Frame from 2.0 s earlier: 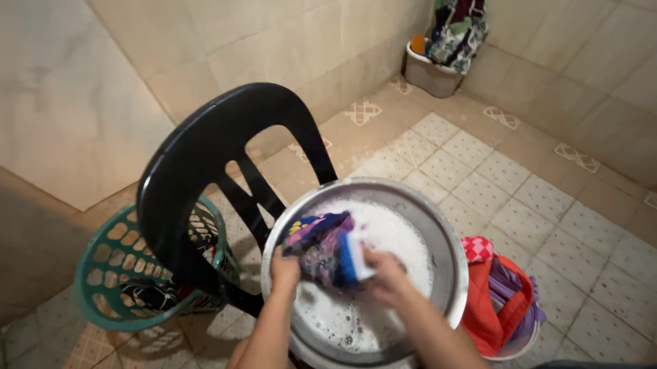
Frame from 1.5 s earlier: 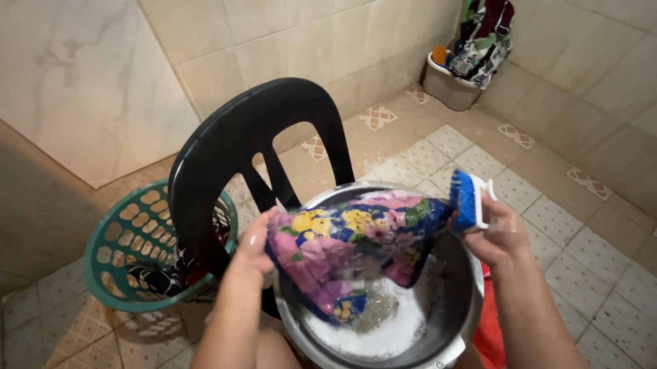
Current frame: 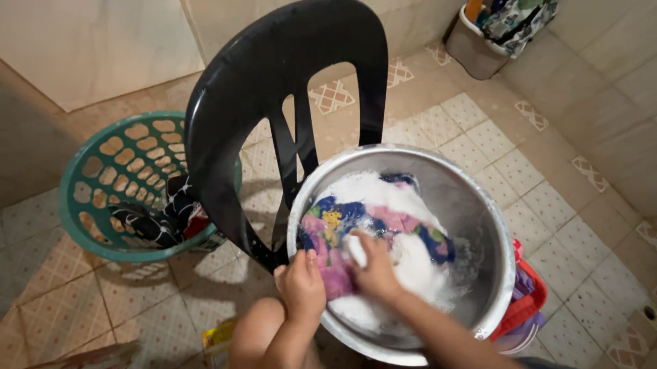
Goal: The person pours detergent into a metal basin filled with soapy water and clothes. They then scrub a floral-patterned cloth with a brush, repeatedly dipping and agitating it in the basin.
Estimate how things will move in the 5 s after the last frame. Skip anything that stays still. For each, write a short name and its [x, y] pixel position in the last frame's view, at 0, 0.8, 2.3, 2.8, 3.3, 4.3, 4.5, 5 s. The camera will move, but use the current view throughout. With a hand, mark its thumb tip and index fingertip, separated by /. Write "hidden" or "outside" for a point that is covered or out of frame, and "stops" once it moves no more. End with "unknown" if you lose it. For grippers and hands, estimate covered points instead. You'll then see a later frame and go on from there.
blue and pink floral cloth: [354, 231] [352, 218] [358, 220] [366, 215] [364, 223] [353, 238] [363, 213] [356, 243]
white scrub brush with blue bristles: [356, 249] [330, 258] [347, 239] [351, 237] [361, 237] [389, 212] [351, 242] [412, 223]
left hand: [312, 253]/[313, 266] [302, 249]/[304, 252] [334, 238]/[341, 227] [323, 227]/[331, 233] [320, 226]/[331, 235] [321, 226]/[318, 223] [325, 228]/[319, 224] [334, 221]/[335, 214]
right hand: [344, 258]/[353, 230] [325, 279]/[337, 245] [350, 244]/[357, 220] [343, 254]/[351, 238] [348, 247]/[356, 232] [388, 227]/[383, 200] [355, 258]/[348, 224] [396, 237]/[430, 197]

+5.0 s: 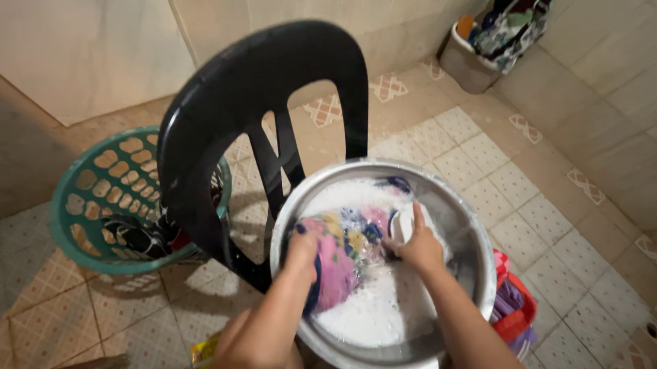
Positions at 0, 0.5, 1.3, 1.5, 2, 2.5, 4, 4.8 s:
blue and pink floral cloth: [344, 248] [357, 226] [338, 265] [335, 264] [346, 236] [373, 253] [336, 249] [334, 261]
white scrub brush with blue bristles: [401, 228] [325, 239] [398, 202] [379, 209] [442, 213] [335, 282] [439, 229] [346, 247]
left hand: [321, 225]/[323, 218] [308, 272]/[297, 253] [311, 279]/[301, 254] [318, 240]/[300, 232] [278, 234]/[288, 237] [299, 273]/[293, 269] [365, 265]/[367, 262] [332, 284]/[336, 274]
right hand: [385, 241]/[419, 202] [321, 255]/[337, 229] [391, 200]/[408, 183] [372, 200]/[376, 200] [442, 213]/[438, 200] [332, 291]/[330, 262] [445, 227]/[444, 214] [357, 257]/[356, 230]

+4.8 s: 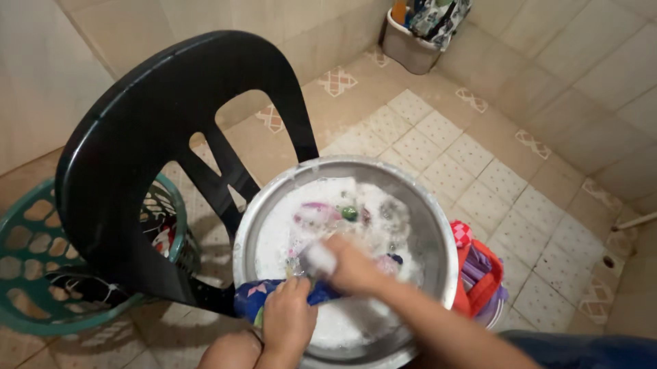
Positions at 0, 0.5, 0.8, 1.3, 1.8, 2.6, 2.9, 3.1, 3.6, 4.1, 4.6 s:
blue and pink floral cloth: [306, 277] [323, 272] [339, 243] [316, 268] [317, 269] [309, 258] [285, 262] [292, 265] [293, 267] [311, 275] [338, 233]
white scrub brush with blue bristles: [316, 259] [411, 194] [298, 263] [326, 233] [335, 198] [370, 210] [297, 247] [309, 224] [265, 227] [384, 219] [390, 219]
left hand: [308, 300]/[311, 290] [300, 264]/[290, 265] [298, 285]/[291, 282] [295, 284]/[290, 282] [301, 289]/[295, 282] [287, 256]/[283, 259] [259, 271]/[257, 273] [268, 267]/[265, 269] [269, 268]/[269, 267] [311, 216]/[300, 199] [353, 140]/[343, 161]
right hand: [330, 267]/[323, 240] [398, 198]/[416, 177] [304, 276]/[299, 245] [330, 242]/[319, 220] [337, 207]/[337, 186] [361, 217]/[378, 198] [288, 260]/[290, 234] [302, 237]/[305, 212] [266, 241]/[265, 217] [382, 211]/[384, 206] [398, 205]/[390, 203]

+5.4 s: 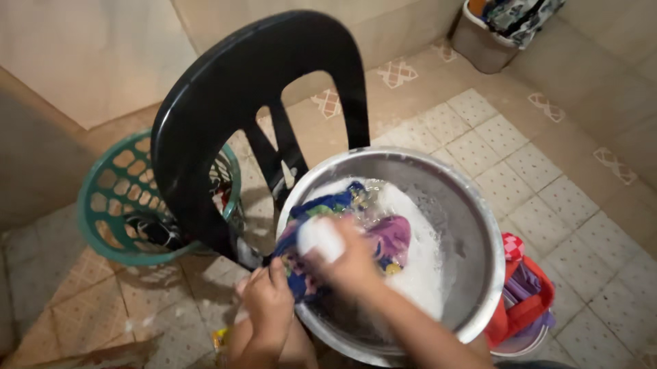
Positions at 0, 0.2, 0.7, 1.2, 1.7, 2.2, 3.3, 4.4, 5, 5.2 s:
blue and pink floral cloth: [344, 236] [319, 247] [309, 257] [321, 259] [326, 229] [334, 282] [338, 283] [340, 272] [332, 279] [337, 275]
white scrub brush with blue bristles: [320, 239] [337, 254] [355, 234] [387, 211] [419, 207] [337, 237] [368, 228] [349, 249] [336, 238] [343, 254]
left hand: [277, 264]/[275, 280] [270, 266]/[277, 273] [273, 263]/[282, 277] [284, 272]/[281, 271] [255, 219]/[264, 207] [295, 280]/[297, 290] [293, 259]/[283, 257] [282, 266]/[286, 273] [276, 271]/[280, 273] [271, 271]/[275, 271]
right hand: [314, 258]/[327, 228] [337, 275]/[330, 246] [358, 247]/[357, 224] [379, 212]/[392, 189] [428, 201]/[415, 188] [333, 251]/[343, 216] [366, 218]/[375, 205] [348, 261]/[348, 234] [348, 262]/[345, 231] [351, 269]/[340, 239]

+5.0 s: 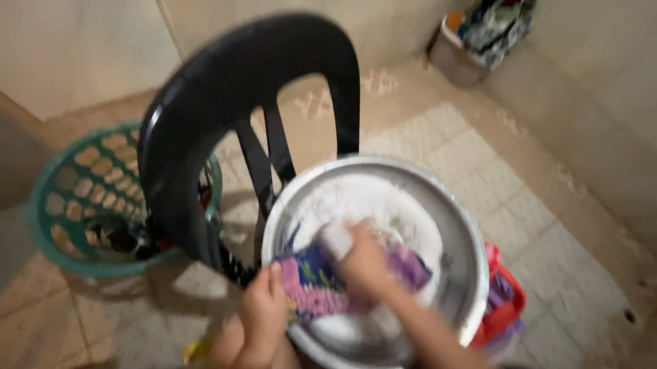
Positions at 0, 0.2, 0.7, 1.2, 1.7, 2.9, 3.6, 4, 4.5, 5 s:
blue and pink floral cloth: [331, 282] [336, 277] [334, 272] [332, 284] [336, 271] [392, 220] [328, 261] [323, 264] [328, 275] [322, 265]
white scrub brush with blue bristles: [336, 240] [342, 257] [376, 236] [326, 253] [384, 228] [463, 220] [356, 227] [348, 224] [324, 217] [336, 228]
left hand: [274, 271]/[277, 273] [269, 271]/[272, 271] [266, 265]/[270, 266] [265, 265]/[273, 267] [257, 270]/[269, 275] [383, 208]/[376, 199] [305, 258]/[302, 245] [305, 256]/[297, 242] [308, 254]/[309, 242] [303, 249]/[299, 232]
right hand: [347, 265]/[345, 233] [349, 272]/[339, 241] [379, 245]/[377, 218] [316, 260]/[319, 235] [387, 251]/[389, 220] [460, 220]/[477, 210] [350, 240]/[355, 211] [345, 235]/[346, 208] [317, 228]/[332, 203] [331, 235]/[332, 213]

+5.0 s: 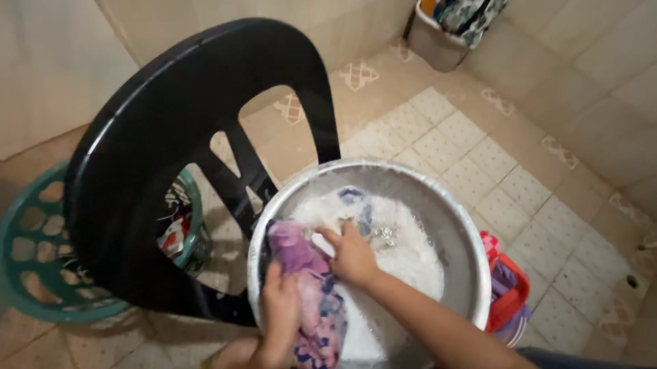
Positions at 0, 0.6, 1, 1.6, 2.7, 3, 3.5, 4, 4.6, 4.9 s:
blue and pink floral cloth: [313, 287] [311, 263] [347, 272] [313, 276] [326, 257] [328, 261] [315, 285] [320, 290] [331, 235] [377, 253]
white scrub brush with blue bristles: [322, 244] [412, 224] [424, 220] [339, 264] [395, 216] [403, 235] [326, 270] [350, 247] [379, 231] [323, 236]
left hand: [290, 274]/[283, 255] [357, 259]/[351, 248] [355, 221]/[340, 217] [302, 262]/[297, 262] [280, 206]/[274, 211] [285, 263]/[261, 249] [277, 293]/[265, 285] [286, 290]/[266, 278] [358, 264]/[333, 220] [342, 239]/[309, 220]
right hand: [318, 252]/[316, 228] [409, 220]/[418, 205] [423, 216]/[425, 204] [340, 282]/[339, 247] [406, 215]/[386, 208] [404, 246]/[403, 210] [329, 283]/[315, 260] [365, 257]/[350, 231] [381, 243]/[385, 215] [337, 277]/[340, 224]

